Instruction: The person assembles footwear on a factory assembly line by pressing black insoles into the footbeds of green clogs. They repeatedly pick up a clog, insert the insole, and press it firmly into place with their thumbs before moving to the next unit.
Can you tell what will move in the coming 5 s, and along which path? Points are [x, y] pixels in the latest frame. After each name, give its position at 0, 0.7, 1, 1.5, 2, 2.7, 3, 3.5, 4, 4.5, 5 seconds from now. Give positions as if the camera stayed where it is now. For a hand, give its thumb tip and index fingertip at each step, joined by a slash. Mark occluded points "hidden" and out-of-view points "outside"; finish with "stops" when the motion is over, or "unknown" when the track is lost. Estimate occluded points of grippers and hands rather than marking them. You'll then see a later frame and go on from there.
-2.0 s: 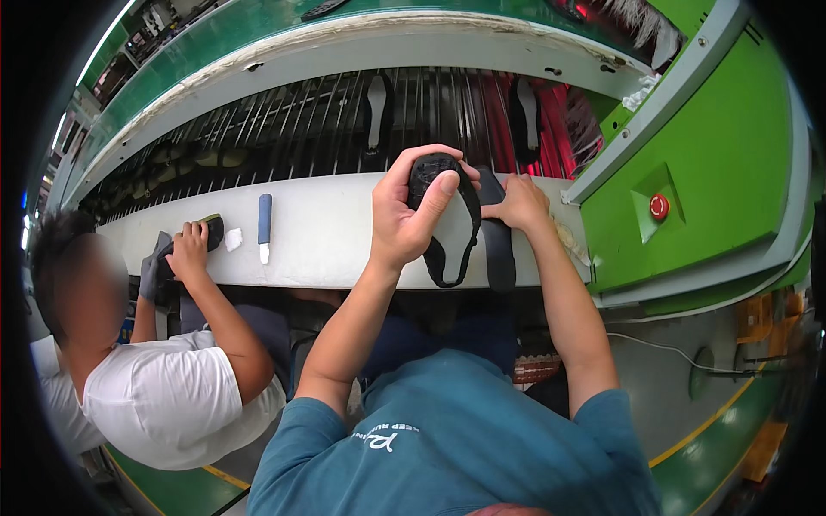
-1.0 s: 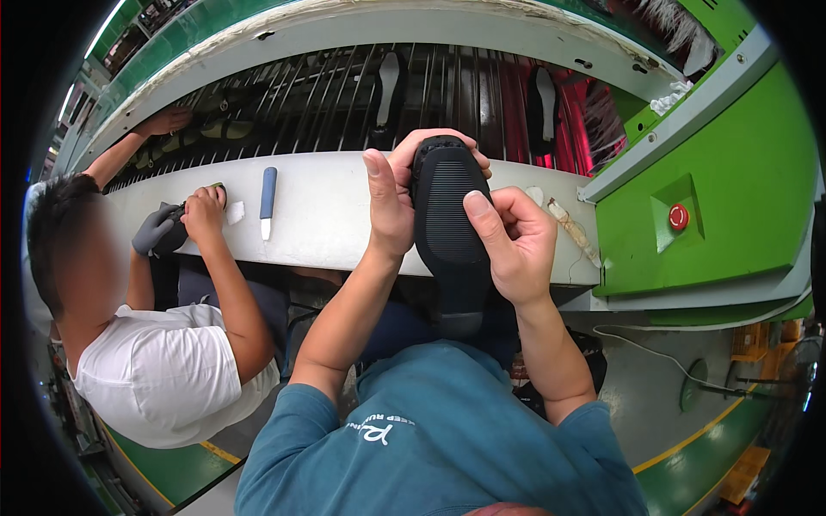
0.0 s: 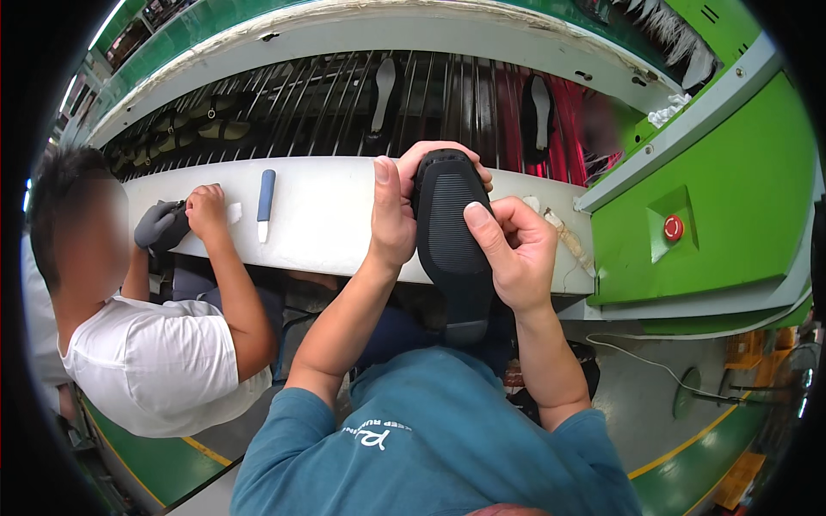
green and black shoe: [444, 226] [453, 228] [453, 228] [455, 231] [456, 236] [452, 244] [444, 247] [442, 248] [445, 213] [446, 212] [462, 215]
black rubber sole: [458, 245] [460, 254] [461, 254] [460, 257] [463, 264] [460, 277] [456, 285] [454, 284] [475, 212] [477, 198] [502, 200]
left hand: [365, 156]/[470, 158] [445, 196]/[474, 165] [449, 194]/[476, 167] [448, 197]/[476, 172] [448, 204]/[479, 177] [445, 220]/[476, 194] [453, 233]/[473, 210] [457, 222]/[471, 206] [406, 127]/[477, 141] [416, 113]/[473, 136] [454, 112]/[489, 147]
right hand: [475, 211]/[473, 228] [481, 226]/[481, 238] [481, 225]/[483, 237] [481, 228]/[483, 242] [482, 233]/[487, 250] [474, 251]/[480, 264] [465, 264]/[476, 276] [466, 260]/[476, 269] [455, 165]/[473, 180] [458, 144]/[477, 162] [489, 139]/[502, 162]

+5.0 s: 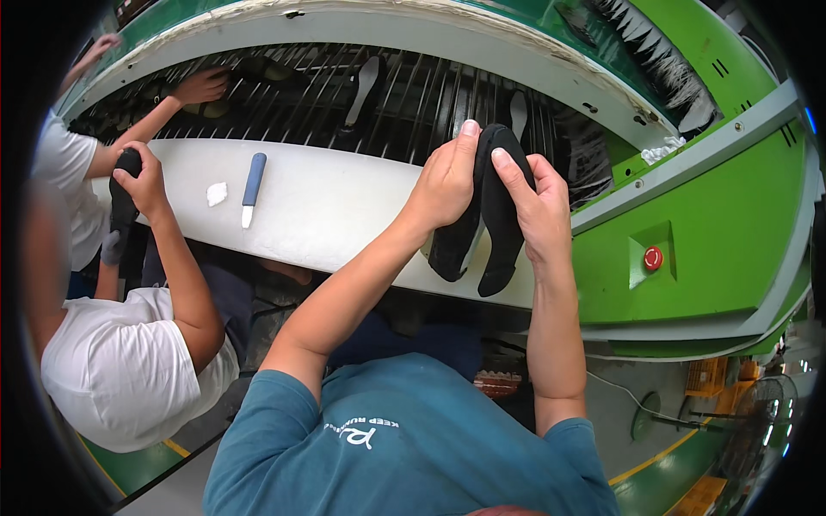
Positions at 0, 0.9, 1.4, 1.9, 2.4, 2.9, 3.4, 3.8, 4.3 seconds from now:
green and black shoe: [458, 222] [443, 232] [406, 248] [403, 253] [415, 260] [449, 260] [465, 262] [427, 218] [437, 236]
black rubber sole: [501, 213] [458, 253] [414, 276] [406, 279] [420, 287] [463, 289] [475, 295] [432, 227] [477, 231]
left hand: [467, 121]/[491, 160] [439, 231]/[458, 190] [388, 250]/[405, 207] [381, 259]/[390, 228] [410, 261]/[415, 238] [482, 267]/[476, 238] [495, 268]/[500, 245] [377, 155]/[405, 155] [417, 195]/[392, 168]
right hand: [499, 153]/[505, 177] [461, 245]/[475, 240] [425, 260]/[440, 254] [410, 264]/[432, 261] [429, 271]/[450, 277] [473, 270]/[482, 279] [489, 273]/[494, 279] [466, 265]/[468, 246] [450, 214]/[478, 199]

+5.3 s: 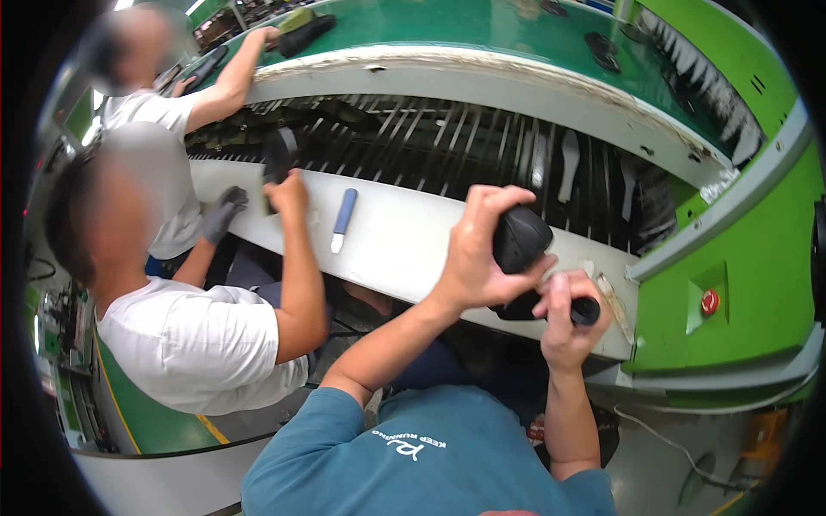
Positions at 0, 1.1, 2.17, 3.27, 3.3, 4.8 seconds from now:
green and black shoe: [519, 252] [496, 248] [505, 231] [512, 277] stops
black rubber sole: [549, 307] [504, 244] [514, 252] [522, 291] [523, 292] [527, 302]
left hand: [543, 257]/[528, 194] [462, 175]/[496, 174] [519, 224]/[499, 179] [530, 307]/[526, 232] stops
right hand: [554, 280]/[553, 301] [477, 246]/[519, 212] [494, 264]/[534, 211] [561, 214]/[637, 107] [574, 213]/[663, 102] [576, 1]/outside

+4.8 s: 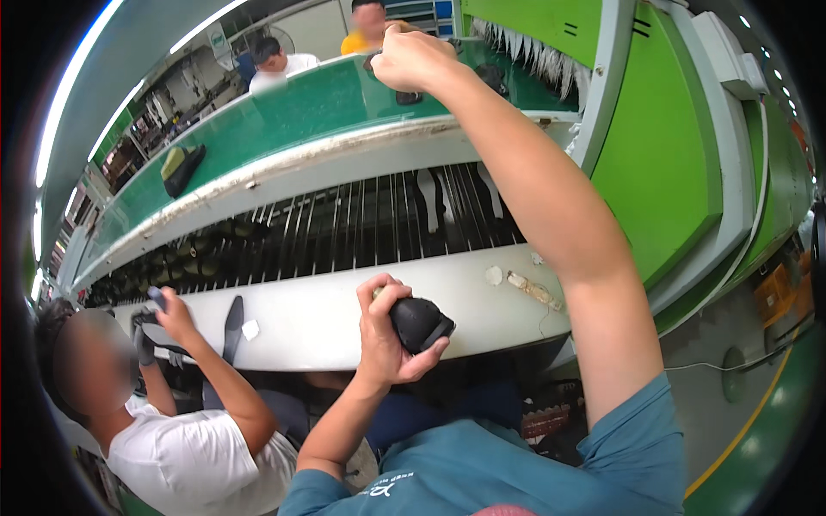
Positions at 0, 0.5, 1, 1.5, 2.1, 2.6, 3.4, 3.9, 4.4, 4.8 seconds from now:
green and black shoe: [417, 322] [405, 310] [385, 303] [380, 312] [390, 313] [415, 329] [410, 329] [395, 315] [331, 271] [277, 230]
black rubber sole: [436, 337] [425, 325] [399, 318] [398, 326] [404, 323] [422, 342] [417, 347] [400, 310] [341, 261] [289, 213]
left hand: [445, 340]/[403, 286] [433, 325]/[388, 271] [383, 304]/[350, 264] [396, 326]/[352, 275] [374, 321]/[355, 288] [393, 343]/[371, 325] [405, 341]/[375, 323] [336, 322]/[325, 302] [341, 325]/[333, 323] [337, 328]/[334, 325]
right hand: [383, 61]/[393, 35] [431, 231]/[429, 171] [401, 270]/[405, 256] [403, 316]/[410, 308] [386, 310]/[392, 303] [405, 341]/[408, 331] [436, 330]/[446, 319] [432, 344]/[425, 310] unknown

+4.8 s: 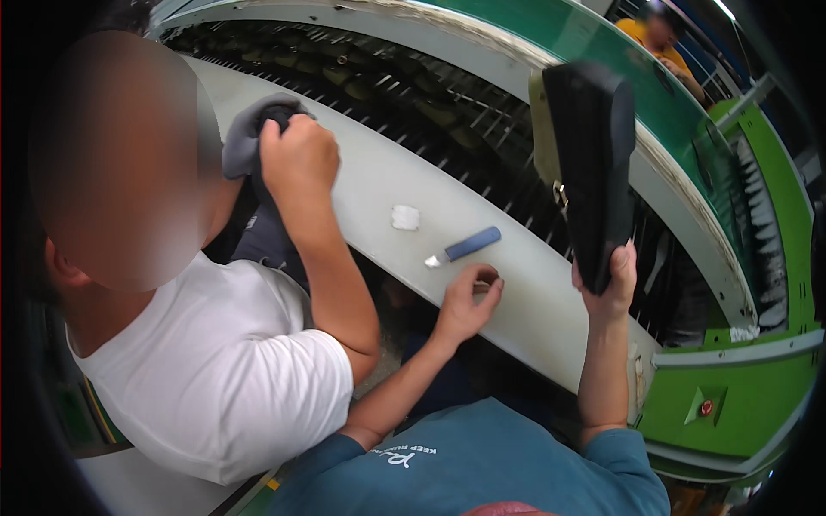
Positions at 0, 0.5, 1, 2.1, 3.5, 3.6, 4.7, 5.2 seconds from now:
green and black shoe: [578, 168] [572, 329] [582, 345] [581, 349] [574, 335] [570, 335] [557, 331] [564, 337]
black rubber sole: [613, 174] [571, 333] [574, 358] [572, 366] [566, 351] [564, 351] [550, 340] [556, 344]
left hand: [499, 282]/[493, 273] [550, 324]/[547, 286] [556, 331]/[553, 314] [577, 359]/[584, 347] [548, 342]/[555, 331] [549, 343]/[555, 332] [398, 407]/[385, 440] [418, 386]/[424, 397]
right hand: [621, 249]/[590, 221] [584, 363]/[595, 331] [594, 371]/[605, 349] [602, 373]/[604, 359] [585, 355]/[601, 338] [581, 352]/[599, 332] [565, 350]/[574, 321] [570, 353]/[578, 328]

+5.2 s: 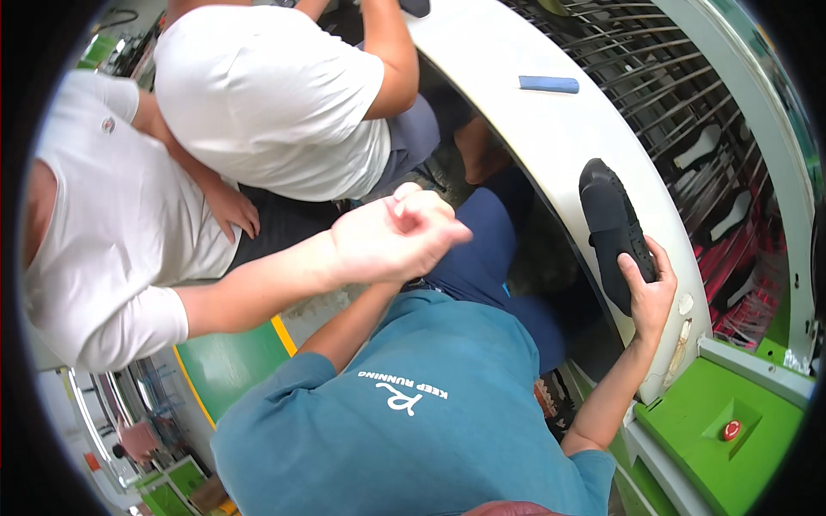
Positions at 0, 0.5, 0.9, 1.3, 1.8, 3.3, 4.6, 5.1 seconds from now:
green and black shoe: [619, 235] [630, 241] [632, 238] [627, 239] [651, 253] [712, 310] [620, 233] [621, 229]
black rubber sole: [608, 240] [641, 253] [626, 256] [620, 250] [643, 264] [702, 323] [607, 245] [609, 243]
left hand: [440, 220]/[442, 237] [592, 305]/[603, 244] [584, 259]/[601, 218] [581, 234]/[591, 199] [600, 250]/[606, 213] [699, 336]/[725, 307] [586, 219]/[595, 199] [598, 231]/[605, 209]
right hand: [621, 255]/[639, 236] [650, 265]/[617, 248] [612, 288]/[632, 286] [606, 259]/[638, 243] [616, 266]/[650, 254] [704, 334]/[722, 341] [621, 257]/[637, 259] [624, 251]/[640, 259]

